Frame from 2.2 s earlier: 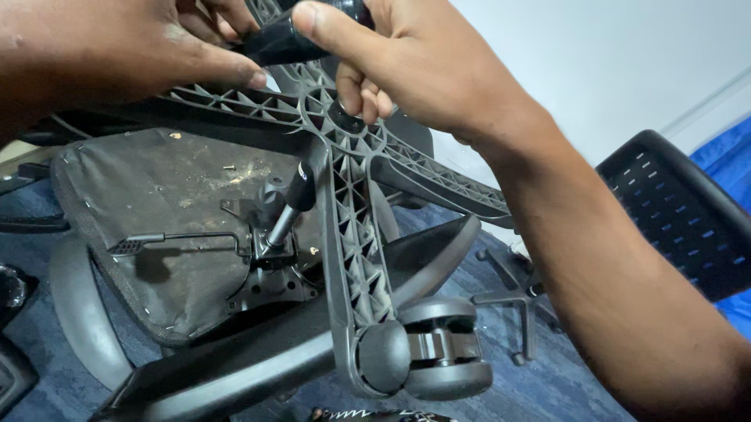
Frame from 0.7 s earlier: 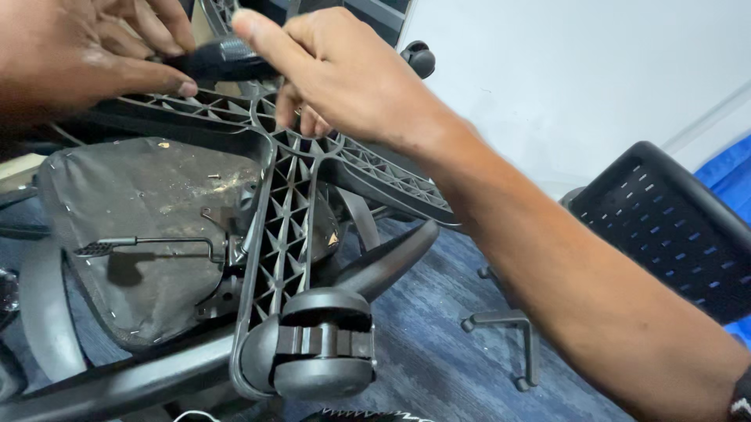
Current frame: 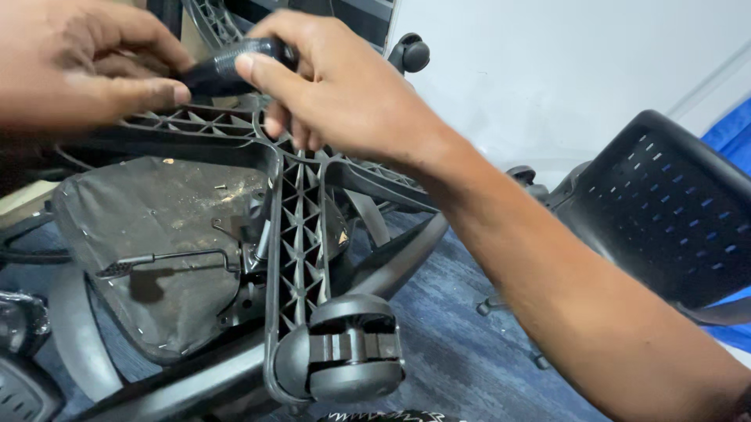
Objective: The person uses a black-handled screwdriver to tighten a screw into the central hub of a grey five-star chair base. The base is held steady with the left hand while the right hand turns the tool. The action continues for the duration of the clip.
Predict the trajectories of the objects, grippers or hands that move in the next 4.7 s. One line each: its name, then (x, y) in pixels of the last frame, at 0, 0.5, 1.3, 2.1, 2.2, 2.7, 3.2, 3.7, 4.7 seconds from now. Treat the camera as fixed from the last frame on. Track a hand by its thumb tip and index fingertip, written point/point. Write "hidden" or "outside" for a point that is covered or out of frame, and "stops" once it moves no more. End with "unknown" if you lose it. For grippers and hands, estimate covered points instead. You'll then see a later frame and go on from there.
black-handled screwdriver: (232, 70) (247, 80) (256, 83) (257, 85) (259, 84) (254, 83) (250, 77) (249, 80) (244, 79)
left hand: (198, 95)/(201, 63) (200, 108)/(211, 81) (213, 119)/(224, 73) (215, 119)/(213, 80) (213, 123)/(212, 91) (207, 116)/(205, 76) (199, 99)/(212, 81) (198, 108)/(211, 91) (200, 102)/(213, 80)
right hand: (226, 55)/(246, 72) (227, 72)/(249, 83) (276, 48)/(295, 105) (240, 54)/(259, 75) (242, 75)/(250, 65) (262, 49)/(270, 99) (261, 98)/(288, 41) (252, 101)/(277, 34) (265, 67)/(288, 67)

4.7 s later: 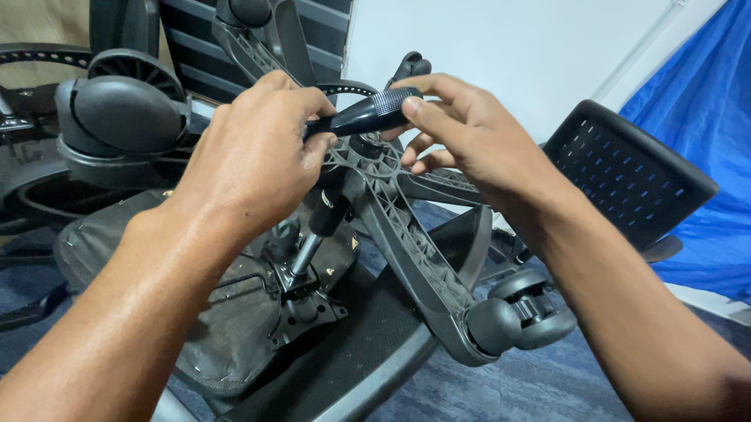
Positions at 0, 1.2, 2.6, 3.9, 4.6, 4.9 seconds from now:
left hand: (324, 139)/(324, 117) (328, 148)/(328, 125) (321, 158)/(321, 125) (327, 154)/(320, 126) (315, 155)/(316, 126) (314, 152)/(307, 124)
right hand: (405, 105)/(391, 99) (423, 128)/(388, 98) (406, 118)/(394, 110) (412, 100)/(397, 114) (419, 116)/(384, 80) (418, 117)/(385, 80)

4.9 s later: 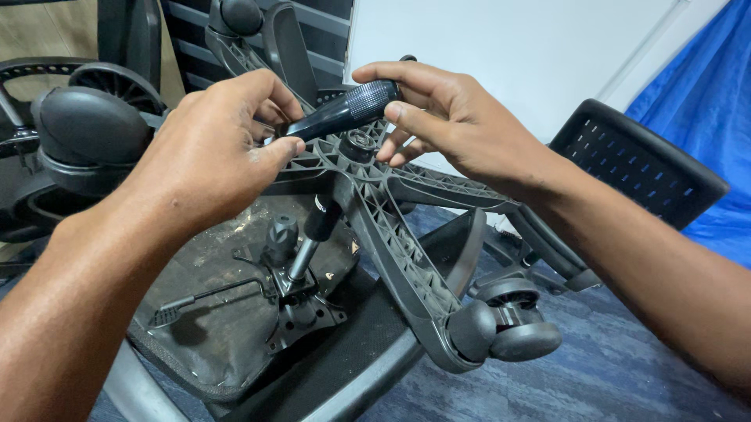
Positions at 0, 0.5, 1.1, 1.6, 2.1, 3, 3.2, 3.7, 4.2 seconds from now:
black-handled screwdriver: (343, 111) (341, 113) (347, 115) (339, 119) (339, 116) (340, 131) (349, 120) (344, 124) (336, 137)
left hand: (290, 149)/(284, 121) (293, 149)/(288, 114) (298, 146)/(290, 129) (299, 146)/(289, 125) (299, 156)/(284, 111) (325, 167)/(311, 115) (311, 150)/(292, 116) (311, 155)/(293, 118) (304, 160)/(291, 118)
right hand: (387, 112)/(358, 77) (387, 114)/(361, 78) (380, 112)/(367, 99) (370, 106)/(361, 101) (367, 122)/(357, 103) (368, 96)/(373, 163) (382, 131)/(360, 98) (379, 120)/(364, 97) (372, 120)/(356, 116)

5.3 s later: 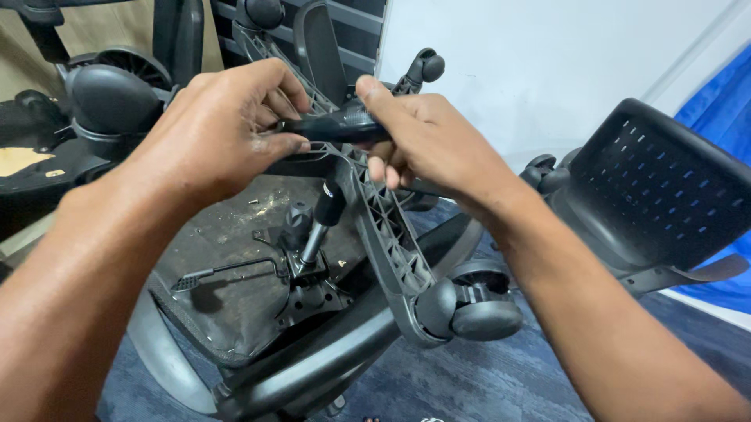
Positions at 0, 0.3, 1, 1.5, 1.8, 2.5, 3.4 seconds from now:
black-handled screwdriver: (338, 125) (343, 114) (338, 125) (345, 147) (343, 151) (353, 118) (338, 124)
left hand: (305, 144)/(299, 102) (306, 136)/(299, 104) (326, 155)/(320, 110) (313, 154)/(311, 143) (313, 168)/(313, 130) (312, 135)/(301, 116) (310, 147)/(298, 123)
right hand: (366, 92)/(365, 158) (352, 113)/(342, 109) (362, 101)/(382, 161) (356, 131)/(344, 142) (356, 112)/(350, 171) (360, 135)/(363, 118) (363, 103)/(382, 161)

